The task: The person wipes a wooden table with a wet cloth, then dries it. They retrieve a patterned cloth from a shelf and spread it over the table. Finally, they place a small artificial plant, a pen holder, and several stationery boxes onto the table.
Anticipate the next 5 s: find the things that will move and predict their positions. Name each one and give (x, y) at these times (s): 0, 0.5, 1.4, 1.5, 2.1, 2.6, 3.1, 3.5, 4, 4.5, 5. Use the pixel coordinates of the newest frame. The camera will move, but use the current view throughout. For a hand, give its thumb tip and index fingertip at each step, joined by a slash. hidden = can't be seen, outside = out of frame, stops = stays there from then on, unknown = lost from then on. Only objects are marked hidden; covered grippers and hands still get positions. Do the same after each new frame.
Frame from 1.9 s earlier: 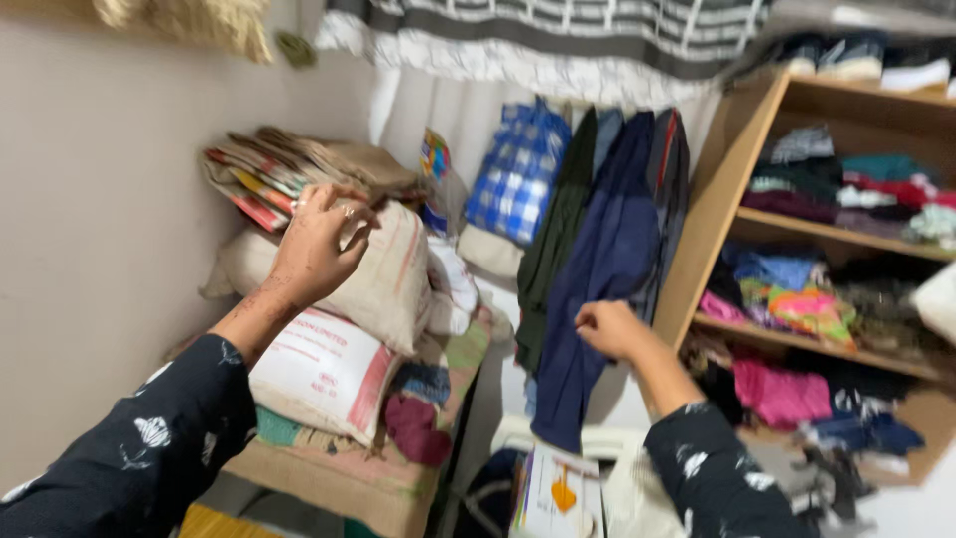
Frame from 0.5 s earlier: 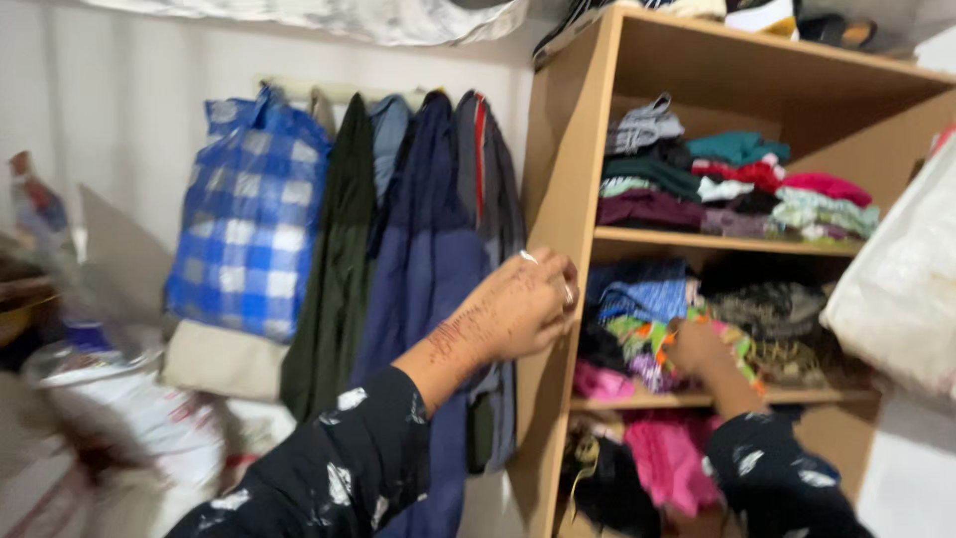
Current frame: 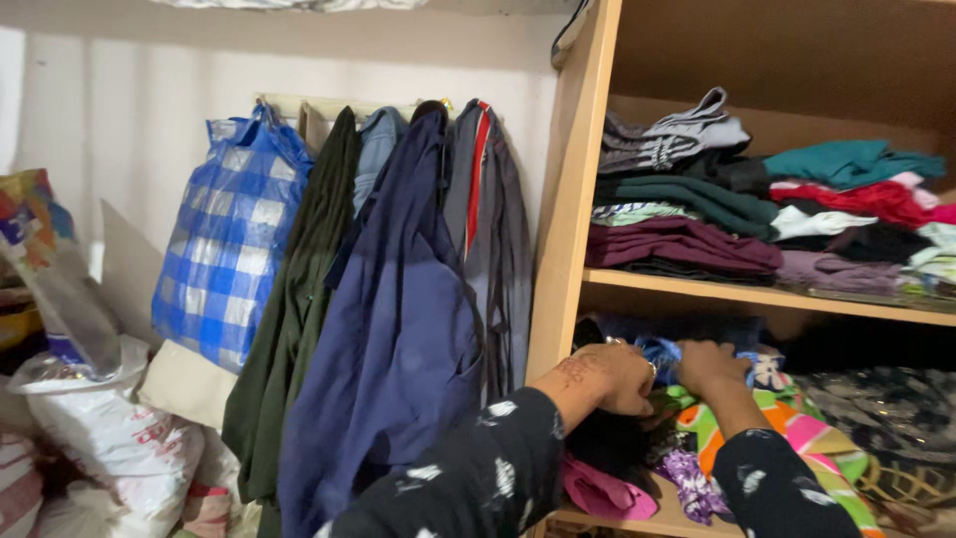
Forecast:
blue floral patchwork cloth: (665, 356) (681, 348) (766, 369) (755, 376) outside hidden hidden hidden hidden hidden hidden
left hand: (647, 415)/(637, 398) (653, 310)/(652, 327) (698, 344)/(742, 332) (672, 359)/(719, 346) unknown
right hand: (677, 366)/(677, 346) (675, 379)/(701, 349) (749, 504)/(746, 470) (718, 511)/(712, 473) outside unknown

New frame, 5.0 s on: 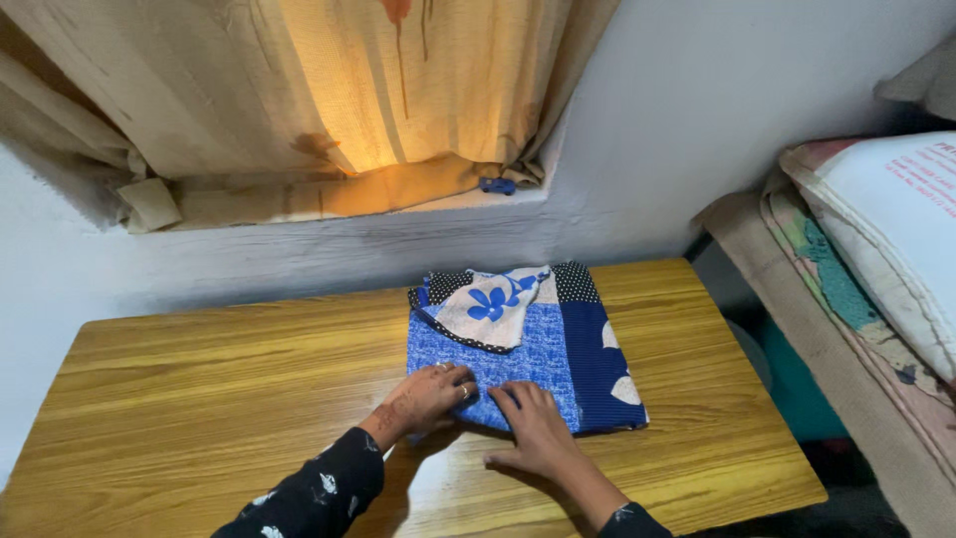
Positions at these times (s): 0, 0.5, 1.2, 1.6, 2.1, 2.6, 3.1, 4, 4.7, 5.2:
blue floral patchwork cloth: (523, 348) (502, 337) (489, 391) (516, 386) (522, 383) (641, 229) (778, 128) (470, 406) (542, 390) (544, 371)
left hand: (452, 421)/(477, 387) (440, 322)/(395, 317) (305, 387)/(293, 386) (499, 343)/(495, 316) (490, 376)/(493, 340) (421, 43)/(431, 23) outside (318, 308)/(321, 308) (518, 393)/(524, 356) (633, 387)/(668, 373)
right hand: (489, 459)/(492, 388) (552, 292)/(562, 317) (716, 466)/(718, 470) (635, 350)/(618, 317) (626, 364)/(625, 352) outside outside outside (684, 475)/(686, 436) (706, 434)/(714, 413)

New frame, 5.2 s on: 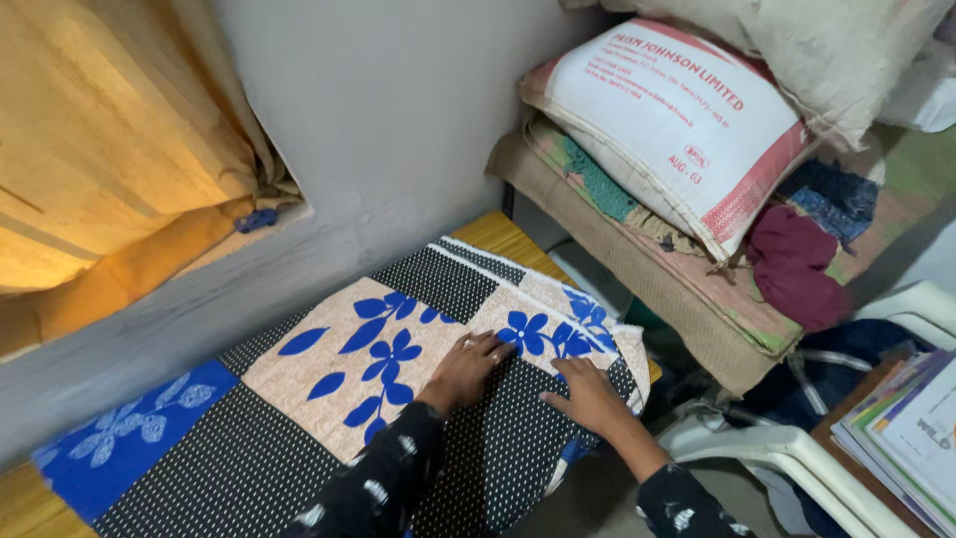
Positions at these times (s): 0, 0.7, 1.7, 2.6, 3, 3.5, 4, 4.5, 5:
blue floral patchwork cloth: (381, 396) (339, 439) outside outside outside outside outside (382, 388) (345, 408)
left hand: (478, 373)/(506, 346) (209, 366)/(238, 370) (92, 483)/(101, 466) outside outside outside outside (410, 164)/(413, 174) (450, 357)/(446, 338)
right hand: (555, 390)/(559, 367) outside outside outside outside outside outside (560, 337)/(574, 323) (584, 385)/(603, 378)

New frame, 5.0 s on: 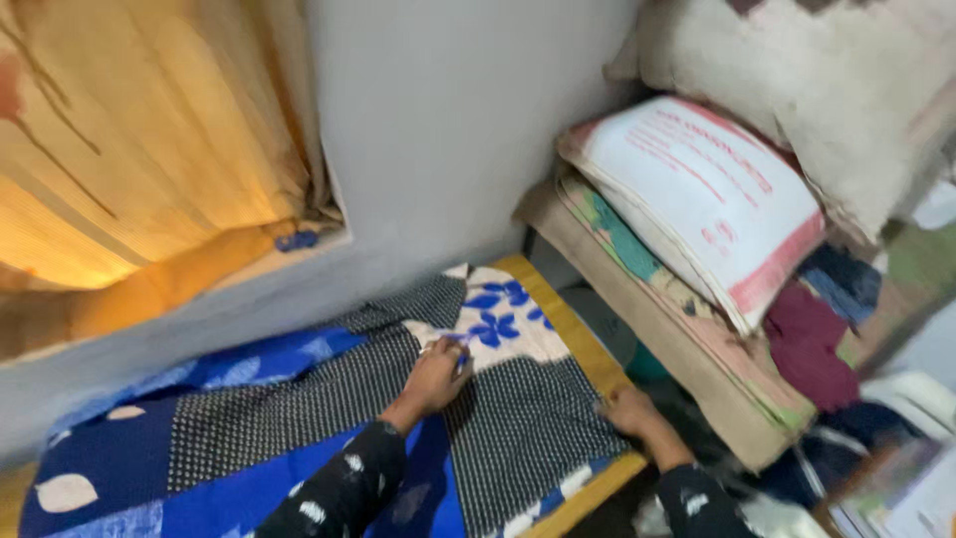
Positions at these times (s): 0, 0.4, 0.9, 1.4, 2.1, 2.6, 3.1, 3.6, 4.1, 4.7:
blue floral patchwork cloth: (358, 411) (344, 432) (355, 411) (271, 376) (253, 396) outside (286, 441) (317, 445) (282, 433) (373, 471)
left hand: (470, 366)/(466, 347) (378, 333)/(371, 299) (392, 330)/(376, 289) (213, 320)/(222, 280) outside unknown
right hand: (593, 399)/(610, 394) (492, 319)/(499, 308) (436, 279)/(444, 274) (490, 142)/(478, 143) (478, 96)/(447, 87) outside (603, 235)/(600, 236) (635, 214)/(626, 202) (650, 207)/(622, 184) (594, 329)/(584, 330)

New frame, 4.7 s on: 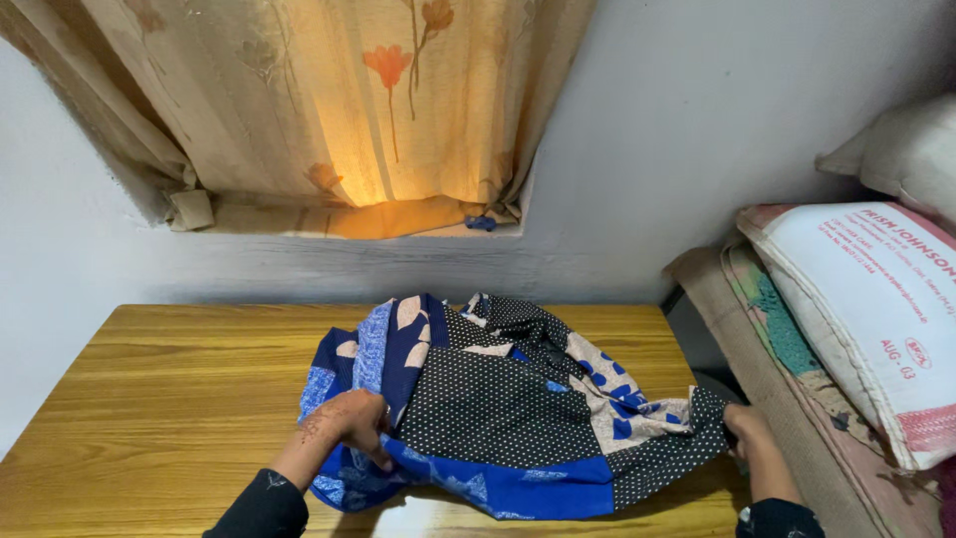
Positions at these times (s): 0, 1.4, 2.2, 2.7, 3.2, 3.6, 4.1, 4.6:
blue floral patchwork cloth: (493, 411) (529, 148) (412, 278) (418, 258) (430, 360) (429, 375) (432, 385) (423, 375)
left hand: (385, 466)/(381, 435) outside outside outside (109, 464)/(129, 457) (98, 445)/(94, 441) (183, 409)/(191, 417) (258, 285)/(270, 291)
right hand: (721, 399)/(710, 399) (720, 106)/(739, 79) (703, 236)/(713, 224) (693, 341)/(689, 321) (607, 491)/(610, 452) (387, 420)/(402, 399) (146, 446)/(161, 420) (127, 468)/(121, 443)

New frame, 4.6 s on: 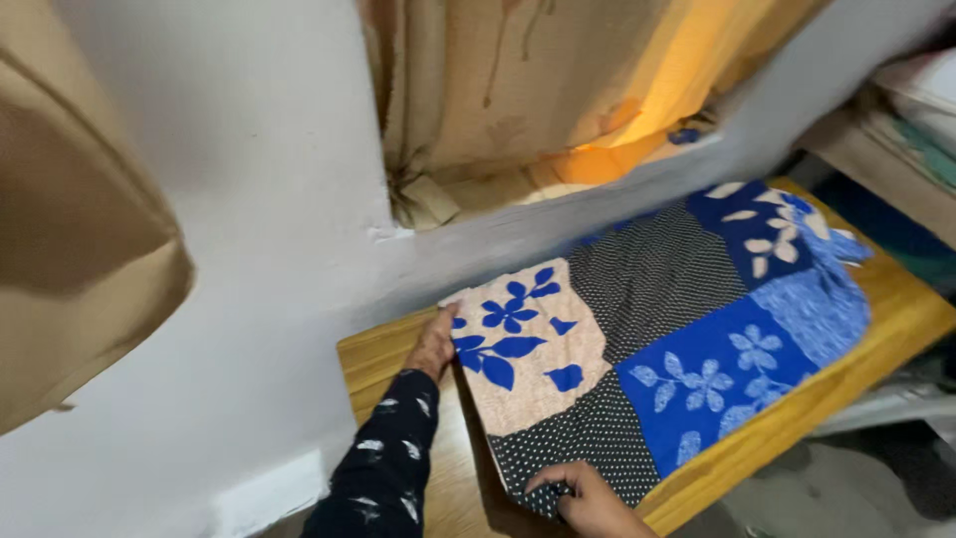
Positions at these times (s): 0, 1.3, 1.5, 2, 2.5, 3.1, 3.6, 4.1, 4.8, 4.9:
blue floral patchwork cloth: (635, 329) (603, 371) (602, 360) (617, 357) (617, 357) (622, 309) (587, 345) (654, 354) (722, 331) (713, 333)
left hand: (463, 297)/(473, 300) (409, 337)/(410, 332) (412, 331)/(412, 327) (609, 378)/(604, 364) (735, 317)/(723, 313) (784, 256)/(768, 244) (714, 244)/(703, 241) (894, 205)/(889, 205) outside outside
right hand: (576, 503)/(537, 488) outside outside outside outside (822, 294)/(818, 298) (771, 261)/(770, 263) (738, 187)/(731, 183) (820, 160)/(807, 153) (842, 178)/(826, 174)

